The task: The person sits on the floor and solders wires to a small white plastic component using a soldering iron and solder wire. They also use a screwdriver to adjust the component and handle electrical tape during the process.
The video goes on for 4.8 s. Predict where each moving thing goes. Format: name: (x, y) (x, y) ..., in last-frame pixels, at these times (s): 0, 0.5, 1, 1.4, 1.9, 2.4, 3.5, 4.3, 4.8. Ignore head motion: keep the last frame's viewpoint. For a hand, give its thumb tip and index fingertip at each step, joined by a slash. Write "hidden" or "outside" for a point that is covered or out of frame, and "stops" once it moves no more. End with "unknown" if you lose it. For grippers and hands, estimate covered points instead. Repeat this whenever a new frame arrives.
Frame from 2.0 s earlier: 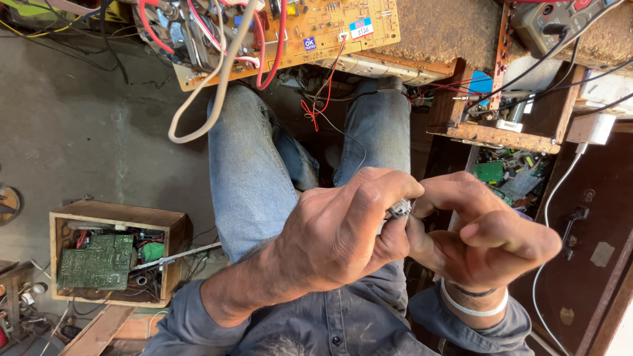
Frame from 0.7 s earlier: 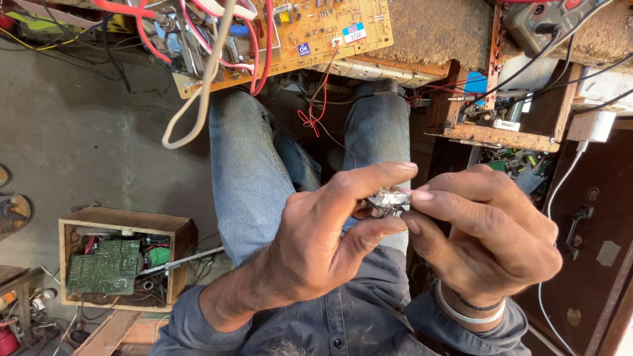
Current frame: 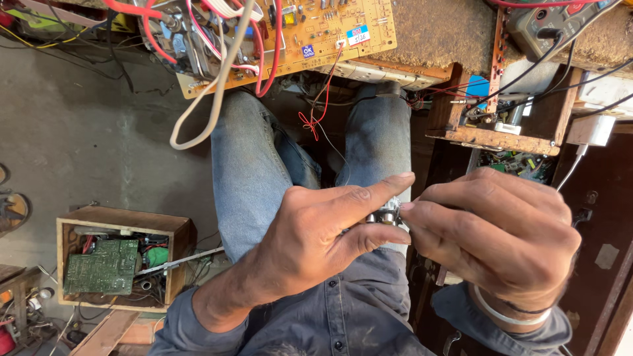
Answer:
small white plastic and metal component: (388, 213) (389, 182) (379, 184) (374, 191) (381, 195) (385, 202) (385, 179) (393, 203) (393, 204)
thin red and black wire: (315, 124) (318, 114) (324, 113) (320, 113) (316, 116) (316, 120) (311, 118) (320, 120) (316, 115)
left hand: (403, 243)/(404, 172) (397, 204)/(399, 142) (381, 187)/(393, 166) (369, 194)/(389, 172) (387, 208)/(395, 177) (390, 215)/(395, 188) (392, 181)/(389, 162) (406, 216)/(395, 177) (405, 210)/(392, 174)
right hand: (400, 215)/(415, 202) (383, 192)/(415, 173) (397, 183)/(418, 176) (382, 204)/(409, 179) (387, 199)/(418, 190) (410, 219)/(491, 229) (399, 186)/(421, 204) (415, 215)/(505, 203) (390, 211)/(465, 247)

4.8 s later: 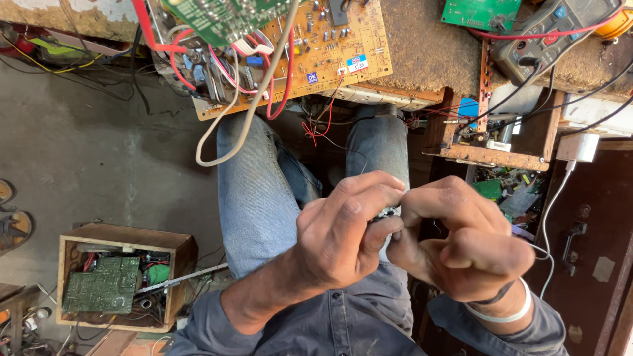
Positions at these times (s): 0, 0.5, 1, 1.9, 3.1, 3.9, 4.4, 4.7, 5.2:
small white plastic and metal component: (390, 213) (359, 201) (371, 212) (379, 210) hidden (402, 218) (403, 231) (401, 234) (352, 178)
thin red and black wire: (319, 134) (321, 143) (311, 144) (313, 134) (335, 124) (341, 144) (337, 152) (336, 152) (325, 119)
left hand: (401, 217)/(388, 186) (349, 208)/(366, 182) (376, 226)/(376, 186) (381, 219)/(381, 183) (407, 219)/(412, 212) (385, 226)/(406, 186) (381, 225)/(416, 212) (383, 223)/(418, 212) (338, 164)/(366, 167)
right hand: (388, 220)/(456, 249) (438, 192)/(483, 197) (394, 224)/(424, 200) (393, 207)/(414, 200) (424, 219)/(409, 212) (425, 221)/(443, 199) (425, 230)/(432, 212) (426, 227)/(431, 213) (595, 106)/(595, 96)

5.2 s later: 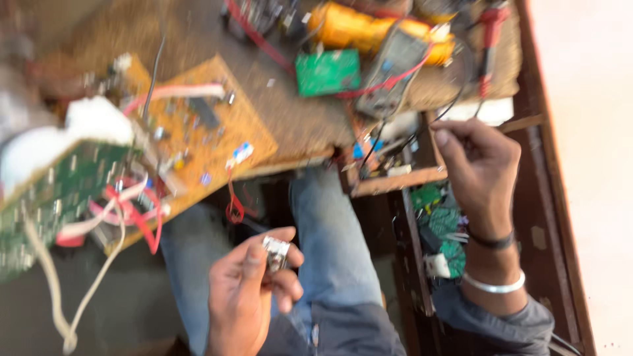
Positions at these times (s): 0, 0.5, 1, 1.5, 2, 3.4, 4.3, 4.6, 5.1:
small white plastic and metal component: (276, 252) (302, 215) (306, 212) (299, 216) (295, 225) (298, 234) (311, 259) (316, 288) (307, 303)
thin red and black wire: (235, 210) (244, 199) (250, 190) (253, 191) (253, 197) (248, 207) (244, 219) (228, 245) (219, 250)
left hand: (256, 247)/(289, 236) (287, 206)/(312, 204) (291, 204)/(313, 198) (285, 205)/(306, 200) (281, 217)/(308, 213) (281, 224)/(311, 221) (292, 259)/(320, 237) (301, 298)/(328, 259) (296, 318)/(317, 261)
right hand: (439, 135)/(437, 127) outside outside outside outside (448, 11)/outside (433, 260)/(407, 211) (378, 314)/(363, 274) (380, 338)/(347, 281)

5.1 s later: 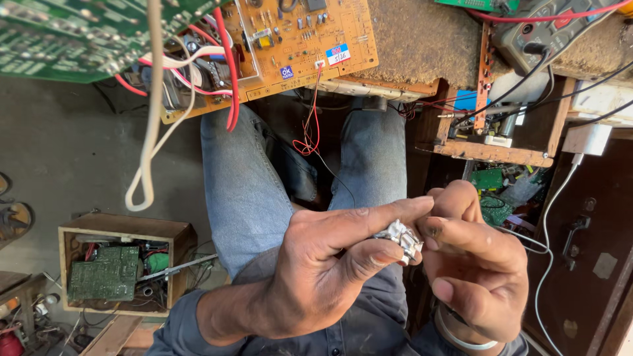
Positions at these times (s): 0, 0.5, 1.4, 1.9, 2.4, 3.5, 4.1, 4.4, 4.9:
small white plastic and metal component: (402, 240) (402, 239) (402, 241) (394, 233) (397, 243) (394, 243) (397, 245) (392, 230) (411, 223)
thin red and black wire: (310, 146) (303, 149) (296, 147) (293, 145) (306, 150) (310, 155) (312, 154) (305, 133) (305, 125)
left hand: (394, 254)/(418, 197) (392, 244)/(417, 201) (399, 242)/(420, 205) (388, 235)/(410, 192) (390, 245)/(412, 208) (378, 213)/(427, 227) (385, 213)/(434, 217) (412, 257)/(397, 153) (422, 244)/(407, 171)
right hand: (444, 299)/(431, 231) (438, 287)/(425, 232) (431, 234)/(431, 222) (449, 308)/(431, 234) (415, 312)/(429, 254) (458, 229)/(482, 232) (448, 259)/(479, 214) (429, 228)/(463, 163) (411, 214)/(484, 172)

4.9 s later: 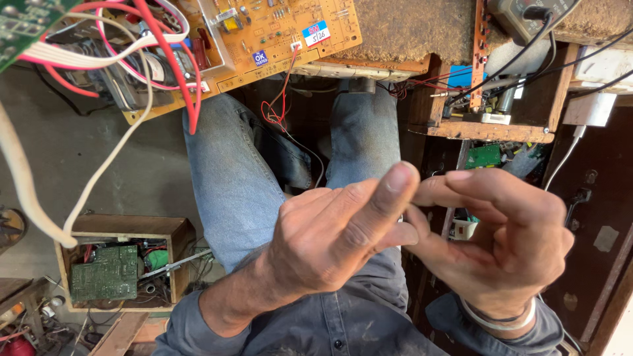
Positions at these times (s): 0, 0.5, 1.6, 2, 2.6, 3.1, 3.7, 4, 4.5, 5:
small white plastic and metal component: (401, 219) (383, 212) (380, 211) (389, 216) (384, 217) (373, 220) (375, 219) (382, 226) (378, 221) (375, 225)
thin red and black wire: (277, 118) (300, 124) (299, 124) (297, 128) (292, 128) (287, 123) (284, 130) stops
left hand: (414, 239)/(391, 165) (381, 223)/(375, 156) (383, 223)/(375, 179) (368, 208)/(394, 193) (376, 219)/(388, 195) (369, 236)/(368, 192) (363, 219)/(381, 192) (365, 226)/(383, 198) (370, 230)/(376, 196) (379, 246)/(357, 202)
right hand: (402, 206)/(479, 159) (414, 214)/(518, 170) (413, 209)/(522, 170) (439, 208)/(522, 176) (409, 223)/(477, 228) (426, 228)/(456, 176) (382, 216)/(414, 226) (389, 218)/(419, 206) (401, 225)/(427, 187) (399, 234)/(414, 207)

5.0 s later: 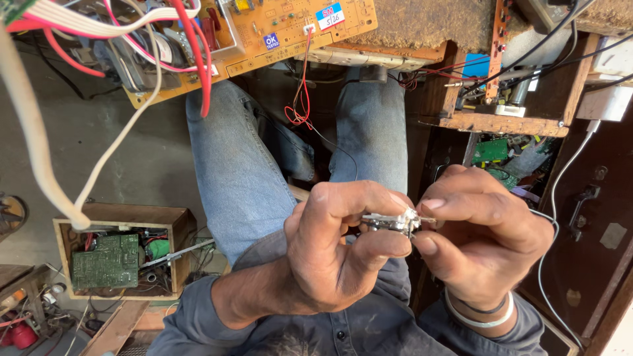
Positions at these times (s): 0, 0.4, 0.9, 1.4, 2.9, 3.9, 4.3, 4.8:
small white plastic and metal component: (396, 222) (396, 216) (389, 217) (408, 217) (361, 157) (230, 189) outside (340, 254)
red-handled soldering iron: hidden hidden hidden hidden outside hidden hidden (601, 185)
thin red and black wire: (301, 119) (300, 115) (299, 113) (305, 111) (295, 88) (233, 151) (127, 162) (214, 121)
left hand: (402, 245)/(378, 197) (396, 237)/(376, 193) (395, 241)/(370, 193) (410, 245)/(408, 187) (367, 173)/(368, 148) (244, 198)/(239, 176) outside (358, 254)/(345, 243)
right hand: (420, 232)/(435, 204) (405, 225)/(446, 199) (399, 231)/(430, 203) (421, 217)/(449, 194) outside (608, 12)/(595, 5) (610, 106)/(583, 99) outside/(609, 208)

